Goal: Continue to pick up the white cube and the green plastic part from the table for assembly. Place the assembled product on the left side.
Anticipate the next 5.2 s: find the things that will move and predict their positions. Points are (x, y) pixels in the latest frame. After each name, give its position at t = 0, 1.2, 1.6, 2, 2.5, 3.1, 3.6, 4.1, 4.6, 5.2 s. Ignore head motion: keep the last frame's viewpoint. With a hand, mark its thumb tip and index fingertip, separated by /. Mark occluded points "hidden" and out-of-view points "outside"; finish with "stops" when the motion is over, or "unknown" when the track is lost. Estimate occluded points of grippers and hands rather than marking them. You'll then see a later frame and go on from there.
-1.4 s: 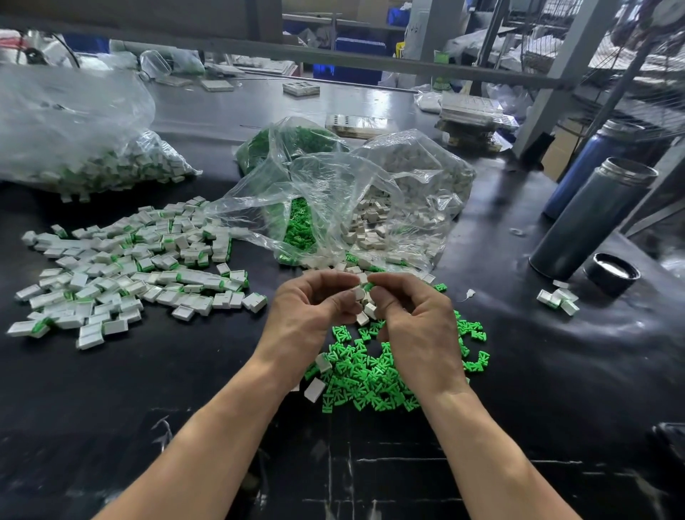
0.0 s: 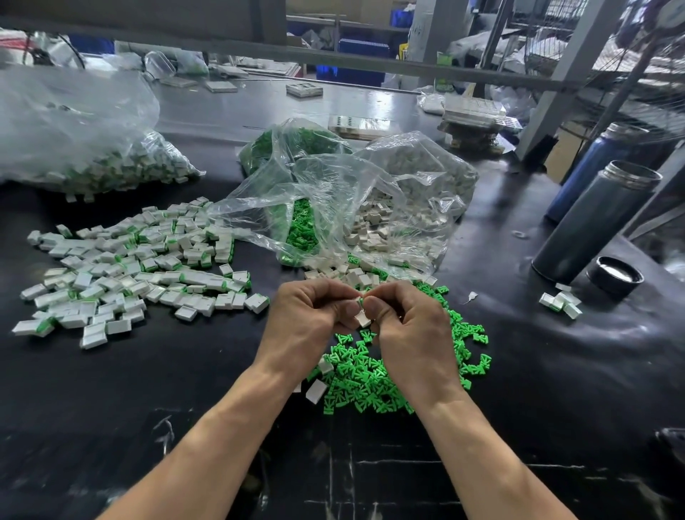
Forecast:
white plastic cube: (358, 301) (384, 302) (381, 301) (378, 301) (368, 294) hidden hidden hidden hidden hidden
green plastic clip: (362, 301) (390, 296) (385, 295) (379, 293) (372, 292) hidden hidden hidden hidden hidden
white plastic cube: (363, 319) (363, 319) (363, 319) (363, 319) (363, 319) (363, 319) (363, 319) (360, 318) (349, 287) (349, 289)
left hand: (355, 306)/(360, 300) (385, 307)/(386, 303) (386, 307)/(386, 302) (385, 305)/(386, 301) (372, 300)/(371, 296) (364, 309)/(356, 301) (275, 298)/(276, 288) (337, 307)/(339, 306) (349, 287)/(353, 281) (326, 272)/(335, 275)
right hand: (365, 300)/(364, 303) (400, 272)/(357, 312) (403, 282)/(355, 306) (401, 283)/(358, 310) (390, 272)/(372, 298) (373, 287)/(370, 297) (368, 303)/(370, 310) (356, 312)/(370, 314) (349, 294)/(351, 294) (361, 323)/(358, 316)

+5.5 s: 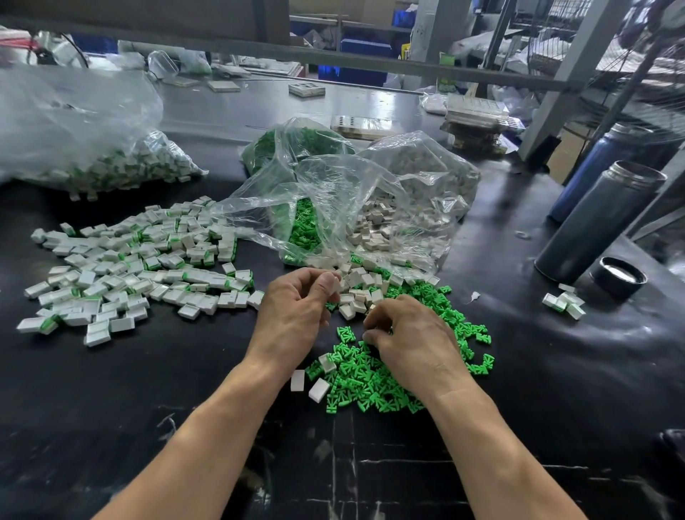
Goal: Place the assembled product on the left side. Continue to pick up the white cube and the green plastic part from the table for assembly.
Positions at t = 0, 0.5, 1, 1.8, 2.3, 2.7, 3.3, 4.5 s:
white plastic cube: (352, 289) (351, 291) (352, 291) (359, 299) (363, 298) (361, 297) (360, 302) (383, 301)
green plastic clip: hidden (372, 291) (374, 290) (368, 294) (370, 295) (367, 294) (363, 300) (388, 298)
left hand: (331, 272)/(341, 279) (352, 293)/(351, 284) (345, 286)/(355, 286) (349, 292)/(365, 291) (357, 300)/(370, 292) (359, 300)/(364, 297) (353, 306)/(360, 302) (382, 305)/(384, 302)
right hand: (361, 327)/(366, 322) (370, 298)/(374, 297) (378, 291)/(377, 283) (375, 291)/(376, 285) (375, 291)/(377, 287) (371, 293)/(371, 293) (364, 304)/(362, 303) (399, 269)/(355, 317)

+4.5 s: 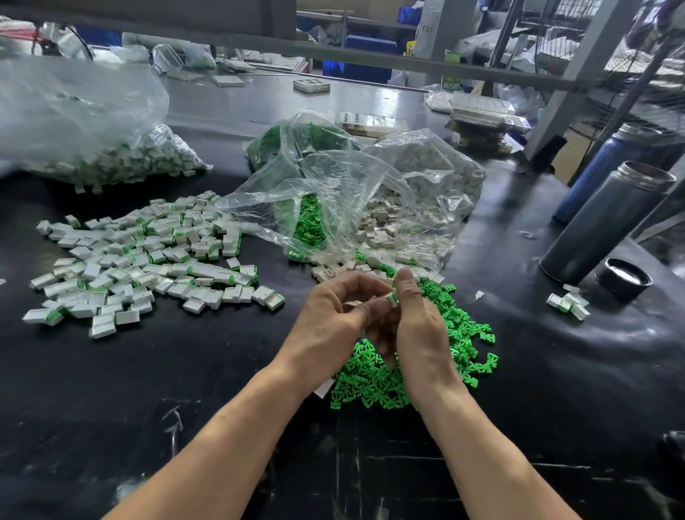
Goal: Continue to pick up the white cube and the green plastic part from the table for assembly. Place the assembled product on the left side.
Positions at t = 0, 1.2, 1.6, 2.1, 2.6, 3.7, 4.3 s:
white plastic cube: (390, 298) (388, 298) (388, 298) hidden hidden (268, 292) (268, 292)
left hand: (388, 302)/(390, 300) (391, 302)/(392, 303) (391, 304)/(389, 302) (350, 291)/(349, 283) (276, 290)/(284, 278) (356, 306)/(355, 293) (360, 312)/(351, 297)
right hand: (406, 266)/(361, 313) (403, 279)/(372, 326) (401, 274)/(365, 324) (389, 279)/(380, 302) (369, 307)/(367, 304) (361, 295)/(365, 291) (371, 301)/(374, 301)

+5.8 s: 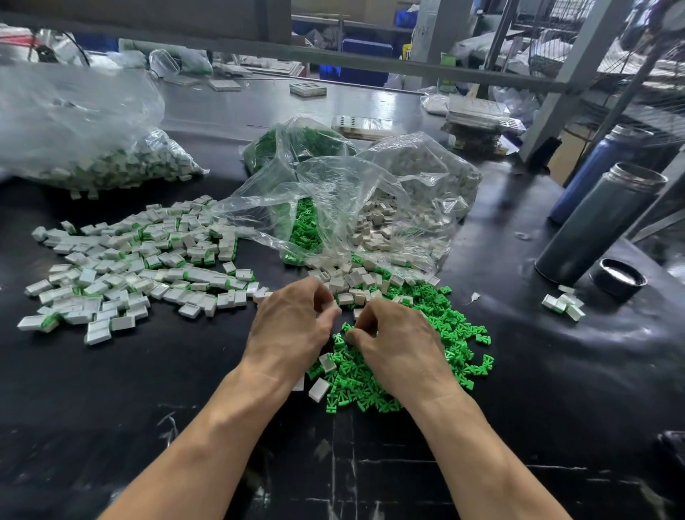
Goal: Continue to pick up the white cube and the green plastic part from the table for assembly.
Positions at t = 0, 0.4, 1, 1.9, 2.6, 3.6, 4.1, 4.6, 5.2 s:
white plastic cube: (332, 303) (360, 295) (362, 300) (364, 301) (361, 303) (378, 300) (379, 299) (374, 300) (358, 291)
green plastic clip: (348, 330) (368, 288) (370, 293) (367, 298) (363, 303) (381, 297) (382, 294) (373, 291) (361, 288)
left hand: (340, 303)/(332, 303) (354, 295)/(359, 290) (353, 290)/(365, 294) (361, 307)/(370, 303) (348, 311)/(360, 303) (376, 304)/(377, 300) (384, 303)/(384, 301) (382, 301)/(382, 300) (358, 295)/(362, 288)
right hand: (348, 327)/(359, 329) (374, 293)/(372, 286) (378, 289)/(373, 290) (375, 290)/(372, 292) (367, 302)/(364, 306) (393, 270)/(354, 319) (396, 274)/(346, 300) (395, 275)/(353, 306) (369, 288)/(367, 287)

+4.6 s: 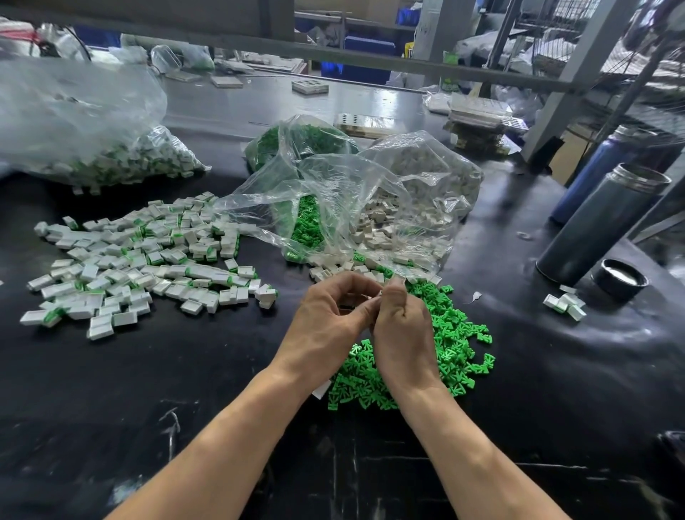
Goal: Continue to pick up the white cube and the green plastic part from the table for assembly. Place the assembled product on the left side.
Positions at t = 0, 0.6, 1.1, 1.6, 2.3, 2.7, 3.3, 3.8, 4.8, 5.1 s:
white plastic cube: (377, 298) (361, 289) (362, 292) (366, 295) hidden hidden (270, 287) stops
white plastic cube: (362, 312) (362, 312) (362, 312) (362, 312) (362, 312) (362, 312) (362, 312) (359, 313) (332, 293) (343, 296)
green plastic clip: (351, 327) (351, 327) (351, 327) (351, 327) (351, 327) (351, 327) (351, 327) (351, 327) (350, 326) (353, 301)
left hand: (384, 299)/(384, 298) (360, 293)/(364, 286) (353, 299)/(365, 289) (359, 302)/(368, 292) (290, 283)/(287, 280) (300, 290)/(302, 285) (351, 314)/(352, 310) (349, 311)/(352, 296) (332, 293)/(343, 284) (337, 304)/(341, 293)
right hand: (398, 273)/(355, 304) (371, 286)/(369, 285) (366, 296)/(367, 294) (370, 300)/(372, 304) (377, 295)/(379, 306) (372, 308)/(370, 302) (361, 306)/(364, 300) (359, 307)/(367, 301) (345, 317)/(351, 311) (358, 305)/(353, 294)

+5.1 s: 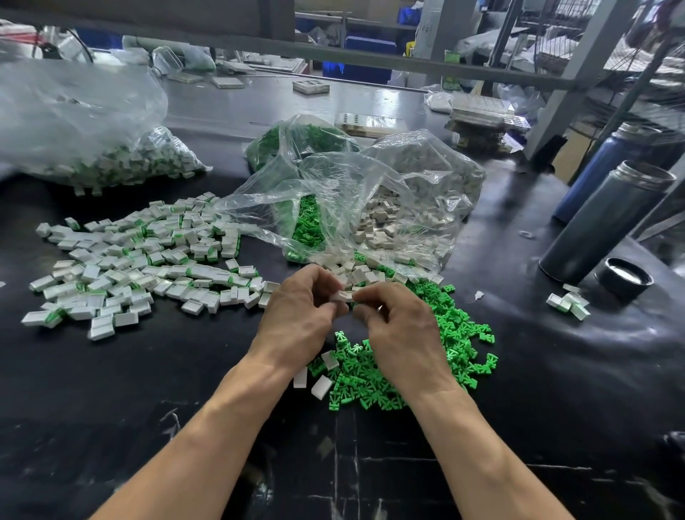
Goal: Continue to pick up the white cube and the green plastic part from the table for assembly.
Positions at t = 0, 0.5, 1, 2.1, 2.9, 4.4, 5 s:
white plastic cube: (344, 296) (356, 302) (355, 298) (358, 298) (357, 306) (384, 300) (385, 299)
green plastic clip: (354, 301) (360, 293) (359, 294) (363, 296) hidden hidden (391, 296)
left hand: (338, 304)/(342, 293) (359, 309)/(358, 300) (363, 305)/(357, 299) (359, 303)/(359, 304) (355, 314)/(361, 308) (386, 307)/(383, 305) (387, 304)/(382, 301)
right hand: (359, 305)/(354, 294) (366, 293)/(366, 289) (364, 297)/(365, 292) (366, 299)/(365, 299) (364, 310)/(362, 313) (392, 270)/(349, 293) (397, 270)/(354, 280)

